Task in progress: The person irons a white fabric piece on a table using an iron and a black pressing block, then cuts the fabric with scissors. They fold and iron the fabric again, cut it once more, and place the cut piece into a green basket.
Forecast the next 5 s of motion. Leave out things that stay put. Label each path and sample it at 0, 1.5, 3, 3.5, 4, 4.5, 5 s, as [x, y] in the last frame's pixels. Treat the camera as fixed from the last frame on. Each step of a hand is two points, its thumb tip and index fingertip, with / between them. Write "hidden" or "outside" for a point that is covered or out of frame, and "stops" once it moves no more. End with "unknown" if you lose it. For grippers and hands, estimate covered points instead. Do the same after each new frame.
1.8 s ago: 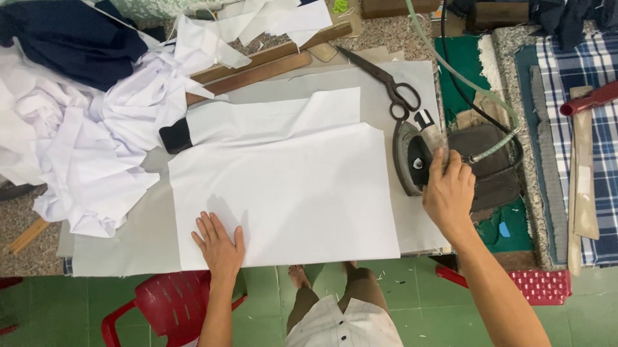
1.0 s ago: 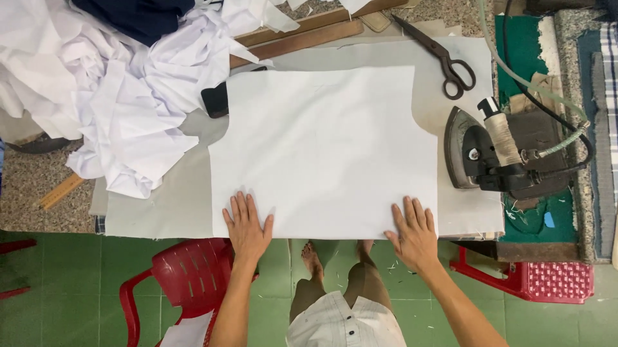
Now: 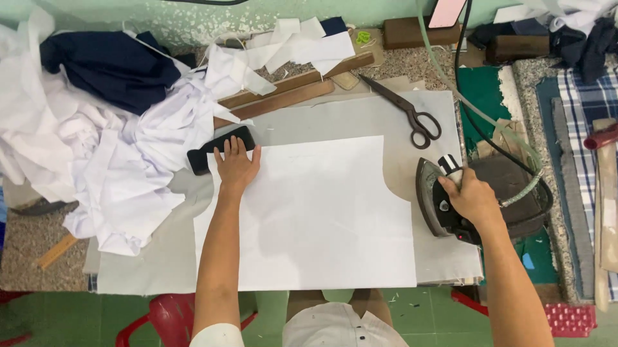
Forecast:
steam iron: [449, 200] [384, 231] [259, 236] [376, 239] [403, 226] [358, 235] [309, 214]
black pressing block: [220, 149] [224, 270] [197, 263] [242, 205] [264, 217] [232, 227] [215, 217]
left hand: [259, 146]/[240, 142] [251, 263]/[235, 247] [218, 271]/[211, 252] [256, 208]/[248, 190] [276, 226]/[269, 204] [247, 230]/[236, 212] [230, 218]/[218, 203]
right hand: [438, 177]/[462, 177] [376, 235]/[377, 206] [227, 226]/[246, 225] [366, 219]/[384, 228] [395, 211]/[412, 215] [330, 239]/[346, 228] [283, 197]/[300, 199]

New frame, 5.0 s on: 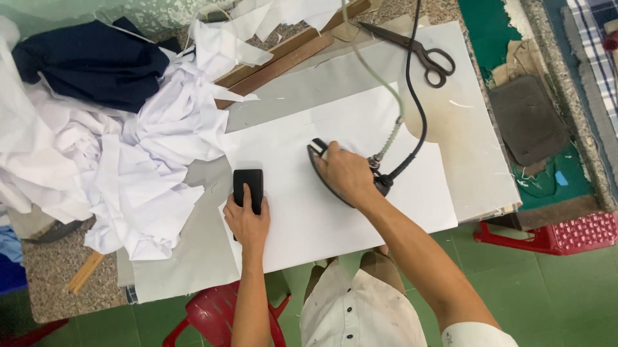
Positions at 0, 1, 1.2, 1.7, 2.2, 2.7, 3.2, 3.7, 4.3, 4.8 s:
white fabric piece: [323, 193] [323, 193] [323, 193] [323, 193] [327, 184] [335, 209] [335, 190] [333, 170] [333, 166] [324, 152]
steam iron: [343, 175] [530, 128] [530, 120] [540, 113] [535, 118] stops
black pressing block: [248, 200] [429, 159] [420, 160] [236, 217] [185, 232] stops
left hand: [262, 198]/[246, 185] [444, 175]/[441, 155] [432, 175]/[430, 155] [252, 222]/[238, 206] [211, 224]/[193, 212] [261, 195]/[253, 183] [258, 159]/[252, 163] [244, 135]/[244, 135] [246, 125]/[240, 127] [290, 195]/[269, 177]
right hand: [317, 161]/[334, 160] [542, 94]/[563, 101] [542, 84]/[565, 88] [552, 119]/[559, 102] [341, 115]/[340, 101] [382, 190]/[386, 189] [379, 124]/[381, 115] [382, 111]/[383, 106] [381, 89]/[387, 82] [376, 182]/[382, 158]

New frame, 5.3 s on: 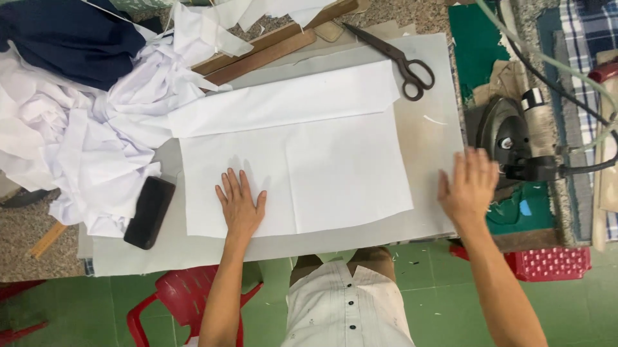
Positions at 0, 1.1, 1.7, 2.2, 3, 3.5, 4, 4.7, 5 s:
steam iron: [512, 141] [437, 174] [298, 215] [228, 222] [197, 219] [238, 164] [292, 150] [336, 166] [397, 160]
black pressing block: [150, 212] [150, 212] [150, 212] [145, 208] [166, 301] [194, 177] [211, 156] [263, 156] [335, 164]
left hand: [264, 192]/[242, 172] [268, 202]/[240, 190] [235, 206]/[215, 191] [163, 213]/[133, 207] [143, 302]/[172, 283] [210, 183]/[197, 166] [226, 166]/[213, 146] [277, 168]/[268, 147] [345, 178]/[345, 157]
right hand: [441, 169]/[458, 151] [440, 174]/[437, 149] [280, 232]/[284, 211] [209, 237]/[217, 216] [174, 240]/[187, 222] [217, 155]/[237, 155] [280, 132]/[300, 139] [320, 150]/[341, 154] [390, 140]/[410, 143]

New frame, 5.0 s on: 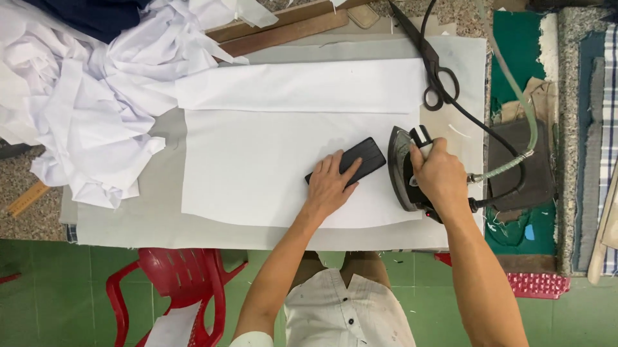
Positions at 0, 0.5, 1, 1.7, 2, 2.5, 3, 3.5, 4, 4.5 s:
white fabric piece: [301, 143] [301, 143] [301, 143] [301, 143] [301, 143] [301, 143] [301, 143] [301, 151] [304, 204] [262, 138]
steam iron: [417, 172] [338, 215] [218, 215] [315, 206] [410, 208] [526, 178] [534, 170] stops
black pressing block: [350, 165] [192, 188] [128, 208] [141, 204] [249, 204] [440, 199] [472, 170] stops
left hand: [357, 181]/[361, 159] [207, 200]/[195, 182] [135, 209]/[131, 196] [159, 208]/[140, 196] [256, 215]/[251, 194] [436, 219]/[435, 189] [421, 133]/[425, 117] [365, 82]/[360, 77] [249, 201]/[258, 197] [122, 128]/[129, 130]
right hand: [414, 150]/[433, 156] [313, 229]/[324, 213] [181, 234]/[196, 219] [293, 193]/[312, 194] [403, 189]/[421, 197] [543, 151]/[560, 158] [532, 204]/[568, 176] [416, 175]/[436, 154] [407, 242]/[404, 236] [339, 83]/[349, 49]

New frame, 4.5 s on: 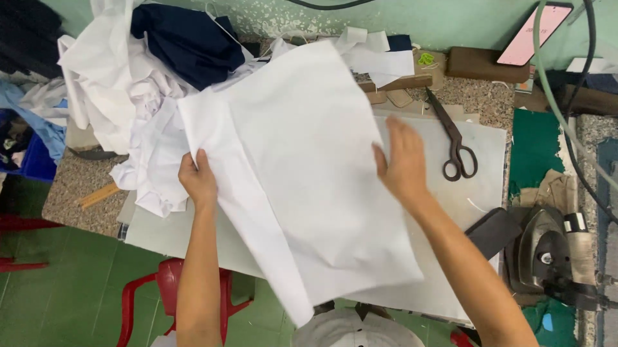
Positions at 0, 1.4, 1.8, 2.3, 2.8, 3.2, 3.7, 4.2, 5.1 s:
white fabric piece: [299, 178] [284, 183] [293, 185] [286, 186] [292, 200] [303, 208] [301, 212] [310, 214] [300, 209]
large tailor's scissors: [453, 134] [457, 149] [466, 224] [378, 231] [371, 267] [439, 267] [465, 283] [457, 278] [404, 268]
left hand: [197, 151]/[201, 153] [378, 237]/[379, 237] [348, 264]/[331, 251] [319, 268]/[316, 269] [322, 302]/[320, 301] [361, 294]/[342, 273] [374, 277]/[370, 282] [397, 297]/[387, 291] [335, 151]/[330, 135]
right hand: [376, 144]/[387, 121] [459, 186]/[472, 156] [461, 252]/[484, 233] [394, 251]/[394, 223] [387, 289]/[381, 257] [445, 307]/[432, 282] [469, 323]/[458, 306] [462, 316]/[454, 300] [410, 301]/[409, 291]

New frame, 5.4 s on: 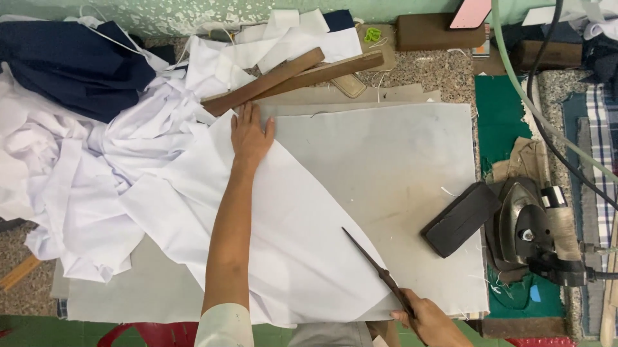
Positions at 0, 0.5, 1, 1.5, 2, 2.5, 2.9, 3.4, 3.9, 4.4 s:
white fabric piece: [266, 227] [257, 233] [303, 284] [304, 284] [276, 264] stops
large tailor's scissors: [383, 275] [415, 262] [486, 332] outside [437, 338] [440, 329] [435, 326] [432, 327] [428, 326] [417, 318]
left hand: [270, 119]/[255, 105] [315, 194]/[293, 170] [431, 305]/[405, 279] outside [390, 302]/[379, 287] [389, 286]/[391, 293] stops
right hand: [391, 309]/[393, 295] [425, 299]/[414, 294] outside outside outside outside outside outside outside outside

